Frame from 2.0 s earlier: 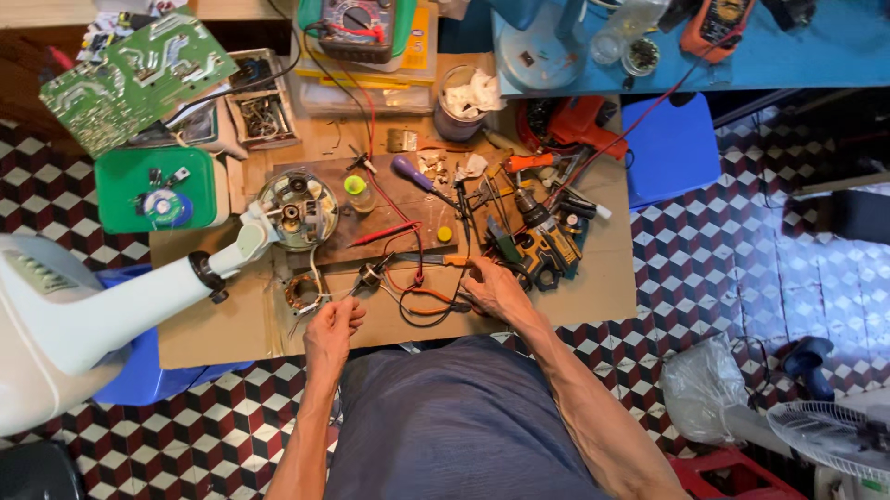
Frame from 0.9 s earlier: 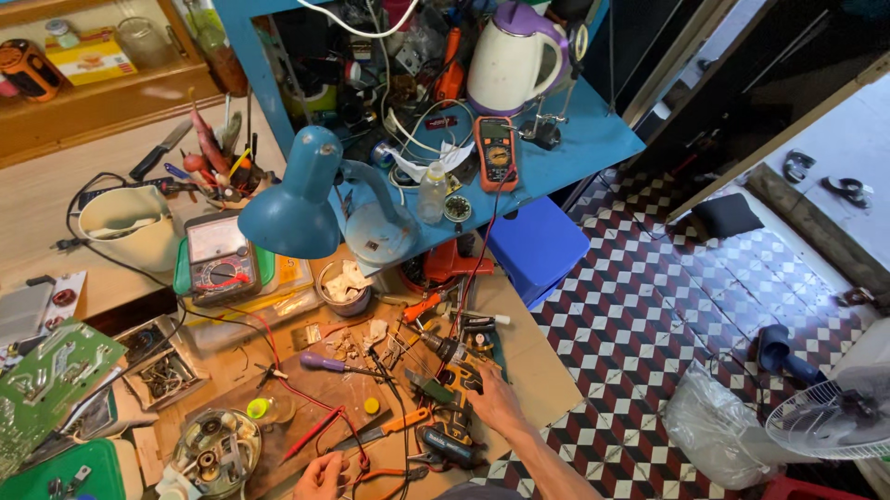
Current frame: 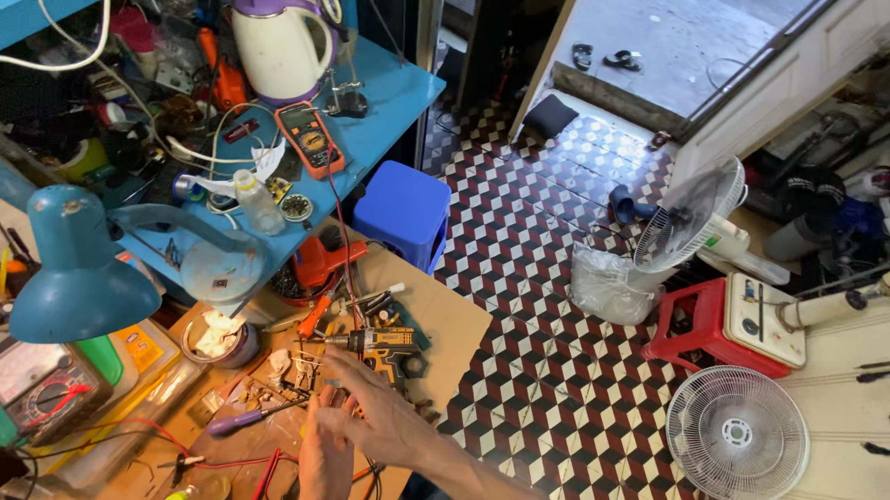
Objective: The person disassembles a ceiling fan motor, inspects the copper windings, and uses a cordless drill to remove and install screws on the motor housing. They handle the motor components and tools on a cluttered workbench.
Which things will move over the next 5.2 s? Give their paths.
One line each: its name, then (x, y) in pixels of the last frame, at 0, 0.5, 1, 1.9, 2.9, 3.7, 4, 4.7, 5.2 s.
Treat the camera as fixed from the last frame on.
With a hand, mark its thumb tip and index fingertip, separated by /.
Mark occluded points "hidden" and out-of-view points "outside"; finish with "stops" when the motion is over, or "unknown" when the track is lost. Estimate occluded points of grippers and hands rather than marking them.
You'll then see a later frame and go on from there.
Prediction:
yellow and black cordless drill: (382, 344) (382, 344) (382, 344) (401, 322) (447, 312) (454, 320) stops
small gearbox cover with black knob: (186, 462) (186, 462) (186, 462) (186, 462) (186, 462) (186, 462) (186, 462) outside outside
black plastic ring nut: (413, 365) (413, 365) (413, 365) (413, 365) (413, 365) (398, 342) (381, 373) (388, 362) (393, 356)
left hand: (310, 410)/(329, 391) (329, 415)/(341, 378) (278, 436)/(296, 415) (367, 482)/(378, 466) (410, 447)/(421, 445) (407, 477)/(403, 476) (395, 482)/(391, 479) outside outside
right hand: (337, 412)/(336, 362) (379, 385)/(355, 397) (457, 285)/(457, 282) (433, 346)/(434, 341) (442, 342)/(458, 343) (407, 351)/(393, 326) (398, 370)/(372, 339) (242, 446)/(240, 433) (208, 436)/(215, 423)

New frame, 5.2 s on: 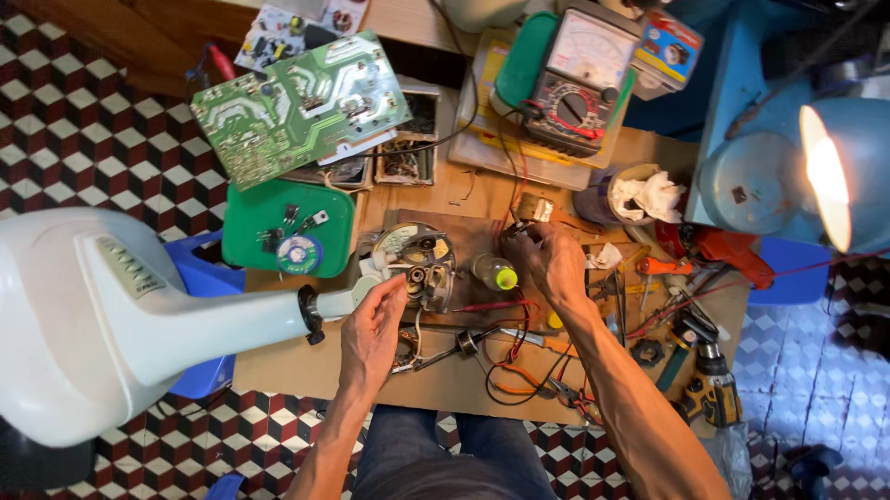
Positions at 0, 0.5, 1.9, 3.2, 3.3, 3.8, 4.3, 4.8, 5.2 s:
small gearbox cover with black knob: (521, 236) (643, 263) (627, 243) (620, 248) (615, 247) (481, 279) (415, 297) (399, 298) (404, 293)
left hand: (403, 293)/(405, 279) (640, 299)/(612, 228) (635, 256)/(617, 228) (631, 261)/(616, 233) (628, 259)/(611, 234) (470, 287)/(487, 280) (361, 318)/(380, 311) (369, 311)/(380, 304) (387, 306)/(395, 292)
right hand: (521, 239)/(526, 233) (620, 265)/(627, 250) (615, 252)/(623, 235) (614, 255)/(621, 238) (614, 255)/(620, 238) (501, 291)/(501, 276) (430, 294)/(436, 285) (411, 293)/(417, 286) (405, 289)/(412, 282)

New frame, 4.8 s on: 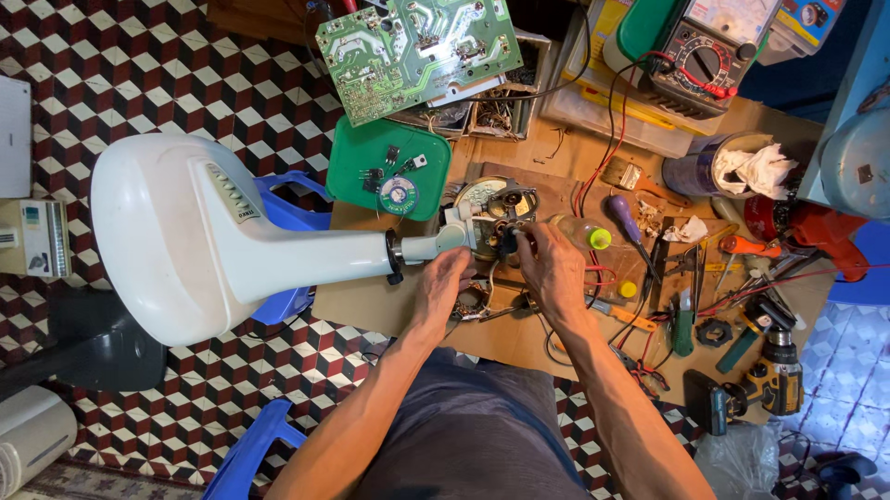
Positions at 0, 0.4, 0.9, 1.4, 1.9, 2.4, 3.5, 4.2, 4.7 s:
left hand: (464, 253)/(467, 248) (478, 250)/(481, 238) (477, 251)/(482, 236) (475, 248)/(483, 236) (477, 252)/(483, 235) (476, 256)/(486, 235) (489, 252)/(486, 235) (497, 236)/(483, 226) (488, 234)/(488, 225)
right hand: (520, 238)/(525, 232) (513, 233)/(521, 228) (516, 233)/(523, 231) (513, 234)/(520, 232) (510, 234)/(515, 232) (511, 232)/(517, 230) (511, 233)/(516, 229) (591, 297)/(607, 282) (686, 372)/(678, 365)

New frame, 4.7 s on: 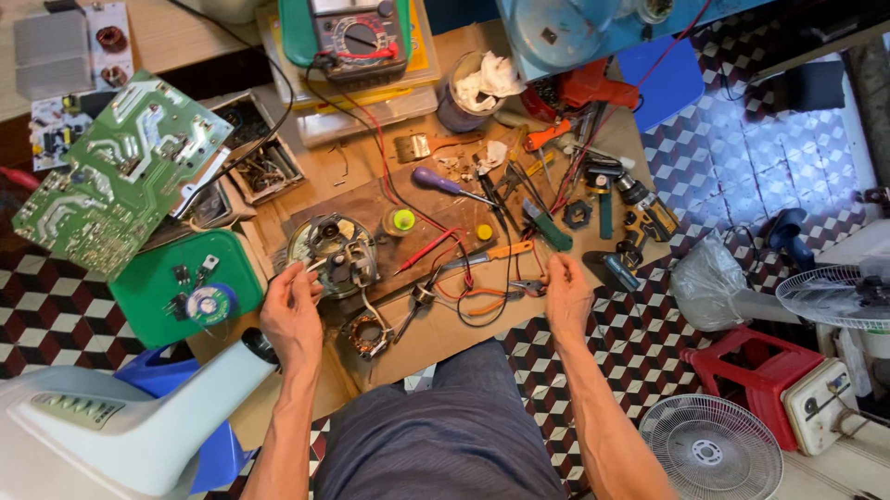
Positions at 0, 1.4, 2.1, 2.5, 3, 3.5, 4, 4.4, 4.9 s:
yellow and black cordless drill: (645, 219) (712, 236) (529, 324) (474, 311) (440, 283) (433, 277) (485, 318) (474, 323) (468, 315)
left hand: (301, 274)/(303, 265) (426, 297)/(425, 286) (284, 300)/(278, 286) (306, 294)/(286, 276) (317, 305)/(300, 293) (333, 307)/(326, 302) (340, 259)/(346, 249) (322, 263)/(332, 254) (293, 265)/(305, 264)
right hand: (555, 262)/(551, 259) (723, 240)/(715, 209) (500, 348)/(498, 310) (452, 337)/(459, 323) (417, 305)/(421, 290) (412, 300)/(416, 282) (464, 348)/(465, 332) (454, 353)/(453, 331) (447, 352)/(456, 335)

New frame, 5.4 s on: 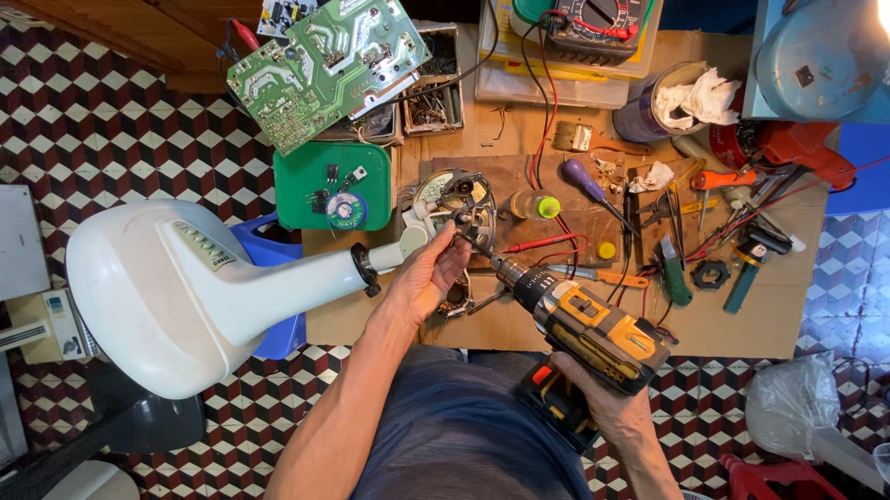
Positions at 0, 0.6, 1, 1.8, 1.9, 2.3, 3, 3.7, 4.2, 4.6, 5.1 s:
yellow and black cordless drill: (592, 337) (587, 339) (581, 338) (575, 278) (575, 275) (578, 270) (575, 268) (562, 242) (534, 229) (523, 219) (510, 225)
left hand: (446, 228)/(454, 234) (443, 234)/(452, 238) (453, 222)/(463, 228) (456, 253)/(457, 215) (457, 252)/(457, 214) (457, 251)/(455, 214) (453, 250)/(449, 215) stops
right hand: (560, 361)/(566, 343) (561, 367)/(565, 349) (548, 368)/(555, 343) (543, 300)/(552, 281) (544, 298)/(551, 279) (545, 289)/(548, 273) (546, 288)/(550, 279) (532, 267)/(536, 243) (504, 260)/(510, 237) (497, 253)/(516, 247) (494, 259)/(515, 239)

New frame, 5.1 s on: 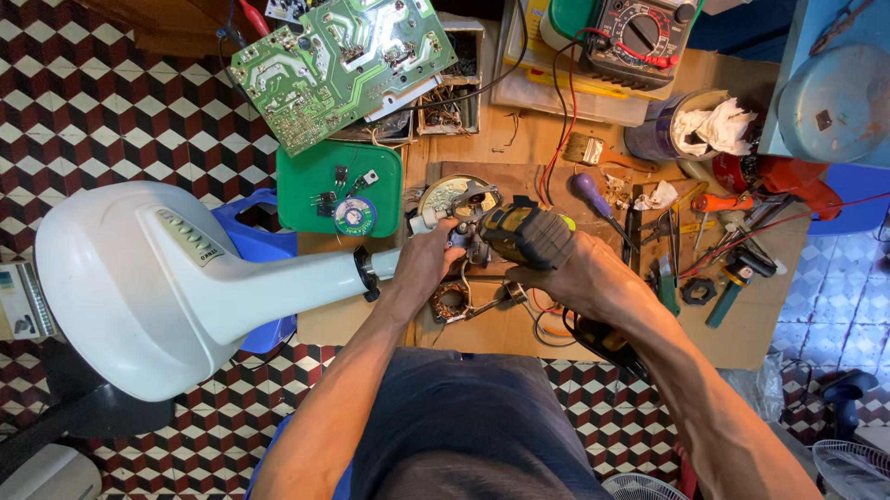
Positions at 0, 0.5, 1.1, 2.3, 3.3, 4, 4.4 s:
yellow and black cordless drill: (528, 240) (573, 253) (586, 346) (591, 372) (582, 329) (567, 305) (562, 300)
left hand: (461, 251)/(452, 223) (441, 251)/(438, 249) (440, 266)/(444, 264) (465, 274)/(471, 266) (454, 252)/(450, 244) (455, 254)/(457, 251) (457, 257)/(459, 255)
right hand: (511, 275)/(531, 254) (545, 288)/(564, 262) (545, 372)/(546, 364) (551, 388)/(554, 366) (544, 359)/(556, 349) (534, 336)/(540, 316) (530, 329)/(539, 312)

